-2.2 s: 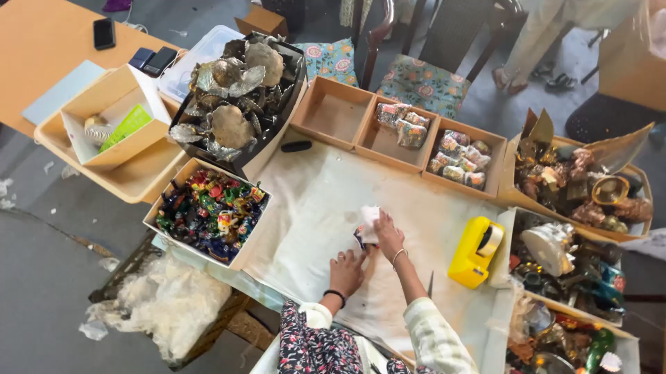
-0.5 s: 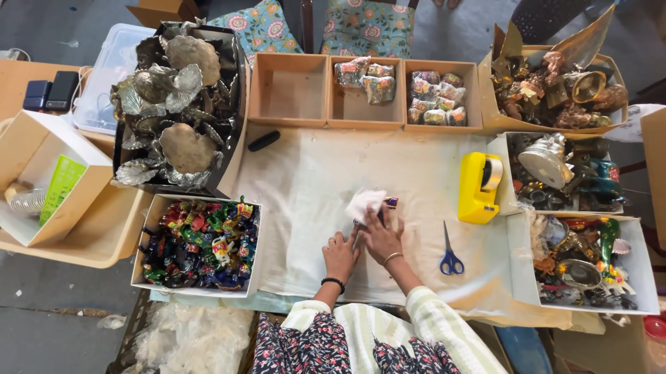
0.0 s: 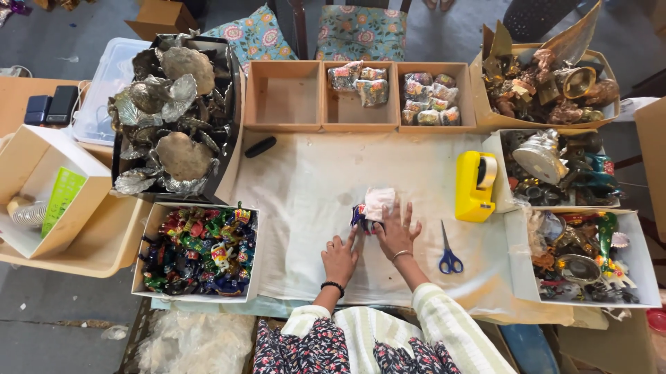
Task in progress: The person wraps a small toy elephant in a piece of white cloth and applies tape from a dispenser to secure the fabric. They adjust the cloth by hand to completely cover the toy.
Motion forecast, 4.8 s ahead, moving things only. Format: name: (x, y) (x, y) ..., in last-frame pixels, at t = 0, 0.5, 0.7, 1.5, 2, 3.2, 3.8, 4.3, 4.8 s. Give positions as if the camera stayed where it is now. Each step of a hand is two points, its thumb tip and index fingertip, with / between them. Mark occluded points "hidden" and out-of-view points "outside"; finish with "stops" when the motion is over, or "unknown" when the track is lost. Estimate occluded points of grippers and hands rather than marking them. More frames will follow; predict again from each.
small white cloth: (380, 203) (374, 201) (356, 209) (363, 210) (350, 228) (393, 215) (364, 203) (357, 231) (396, 173)
left hand: (356, 251)/(355, 225) (355, 252)/(356, 226) (354, 252)/(353, 229) (357, 253)/(352, 232) (331, 219)/(357, 217) (352, 235)/(355, 216) (350, 249)/(360, 231) (356, 251)/(362, 246) (368, 232)/(356, 228)
right hand: (375, 225)/(385, 205) (368, 221)/(372, 197) (363, 227)/(355, 206) (357, 236)/(350, 213) (366, 231)/(357, 227) (395, 216)/(404, 205) (359, 223)/(353, 206) (364, 234)/(353, 227) (399, 181)/(399, 168)

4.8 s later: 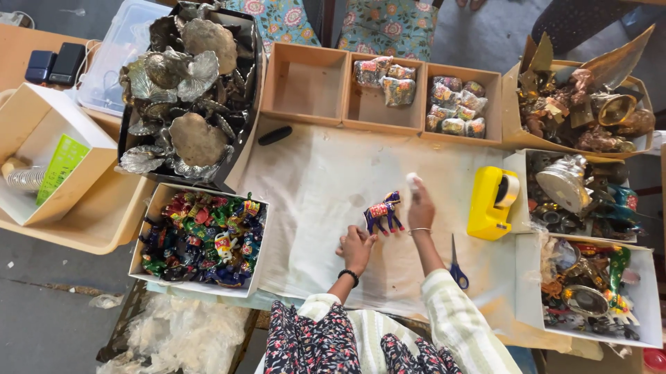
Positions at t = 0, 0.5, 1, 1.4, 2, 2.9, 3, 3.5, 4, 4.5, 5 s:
small dark blue painted toy elephant: (382, 213) (379, 211) (382, 213) (380, 212) (378, 207) (389, 213) (389, 214) (383, 220) (385, 232) (384, 224) (382, 215)
small white cloth: (413, 182) (373, 203) (366, 229) (415, 184) (381, 199) (426, 212) (416, 210) (386, 220) (411, 214) (385, 233) (405, 226)
left hand: (375, 238)/(363, 231) (372, 238)/(348, 215) (373, 238)/(342, 212) (373, 236)/(359, 215) (371, 235)/(365, 224) (382, 224)/(381, 213) (383, 222)/(387, 213) (369, 237)/(378, 228) (368, 249)/(371, 224) (369, 250)/(372, 227) (382, 258)/(384, 231)
right hand: (415, 190)/(416, 177) (371, 226)/(362, 214) (372, 236)/(366, 230) (419, 190)/(415, 183) (371, 212)/(364, 206) (444, 208)/(434, 202) (429, 204)/(420, 201) (393, 230)/(385, 224) (425, 209)/(415, 205) (385, 246)/(376, 237) (423, 220)/(414, 215)

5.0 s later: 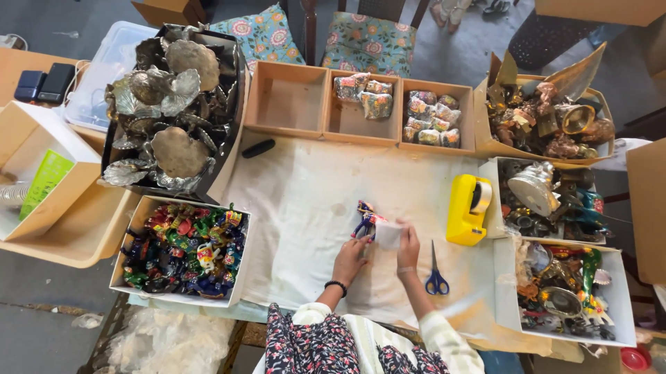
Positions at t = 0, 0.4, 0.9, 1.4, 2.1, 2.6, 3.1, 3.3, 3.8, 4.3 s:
small dark blue painted toy elephant: (365, 221) (368, 226) (381, 213) (389, 240) (402, 231) (415, 229) (419, 228) (399, 219) (389, 220) (415, 228)
small white cloth: (388, 233) (375, 210) (381, 229) (408, 245) (424, 225) (427, 231) (427, 233) (426, 231) (409, 235) (429, 227)
left hand: (367, 264)/(368, 237) (366, 268)/(363, 236) (364, 258)/(365, 248) (379, 225)/(389, 209) (409, 238)/(387, 228) (422, 242)/(414, 225) (426, 229)/(419, 221) (406, 218)/(402, 217) (389, 220)/(387, 215) (403, 219)/(411, 229)
right hand: (405, 226)/(397, 222) (367, 220)/(368, 206) (398, 221)/(389, 218) (418, 234)/(419, 232) (429, 234)/(431, 230) (427, 238)/(430, 223) (426, 238)/(430, 227) (430, 237)/(433, 229) (415, 242)/(415, 231) (422, 230)/(422, 220)

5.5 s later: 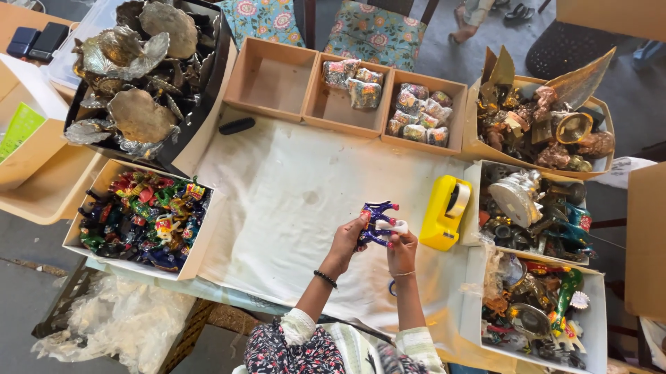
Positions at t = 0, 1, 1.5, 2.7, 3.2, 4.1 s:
small dark blue painted toy elephant: (375, 221) (352, 246) (349, 248) (351, 224) (347, 233) (356, 239)
small white cloth: (395, 226) (371, 237) (359, 239) (342, 234) (344, 229) (347, 257)
left hand: (364, 214)/(371, 227) (352, 246)/(343, 240) (351, 249)/(344, 240) (335, 248)/(330, 231) stops
right hand: (394, 233)/(393, 226) (371, 238)/(369, 227) (359, 241)/(357, 236) (338, 235)/(335, 232) (343, 228)/(343, 221) (340, 262)/(337, 254)

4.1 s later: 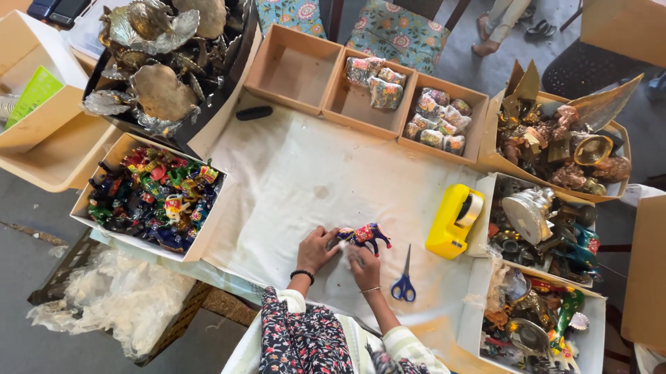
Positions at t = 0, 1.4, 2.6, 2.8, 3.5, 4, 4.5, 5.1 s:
small dark blue painted toy elephant: (363, 236) (360, 221) (367, 210) stops
small white cloth: (353, 253) (351, 251) (354, 228) (356, 222) (361, 221) (377, 213) (386, 224) (383, 226)
left hand: (341, 245)/(339, 229) (341, 231)/(336, 215) (368, 195)/(360, 198) (360, 200)/(359, 202) stops
right hand: (345, 257)/(343, 249) (351, 266)/(349, 251) (354, 244)/(355, 225) (355, 234)/(356, 213) (361, 231)/(363, 213) (380, 216)/(377, 211) (406, 217)/(376, 217) (391, 230)/(396, 234)

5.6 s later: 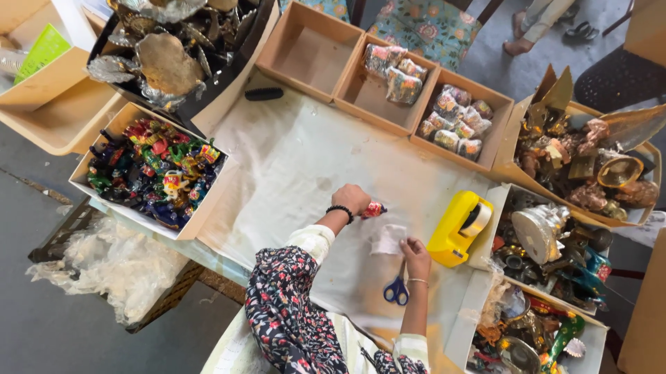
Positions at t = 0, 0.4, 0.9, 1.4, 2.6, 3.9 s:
small white cloth: (388, 239) (469, 299) (382, 241) (382, 242) (385, 236) (403, 229)
right hand: (401, 241)/(403, 239) (397, 243)/(398, 242) (395, 247)/(407, 238) (409, 246)/(410, 245) (410, 253)/(406, 237) (380, 248)/(400, 229)

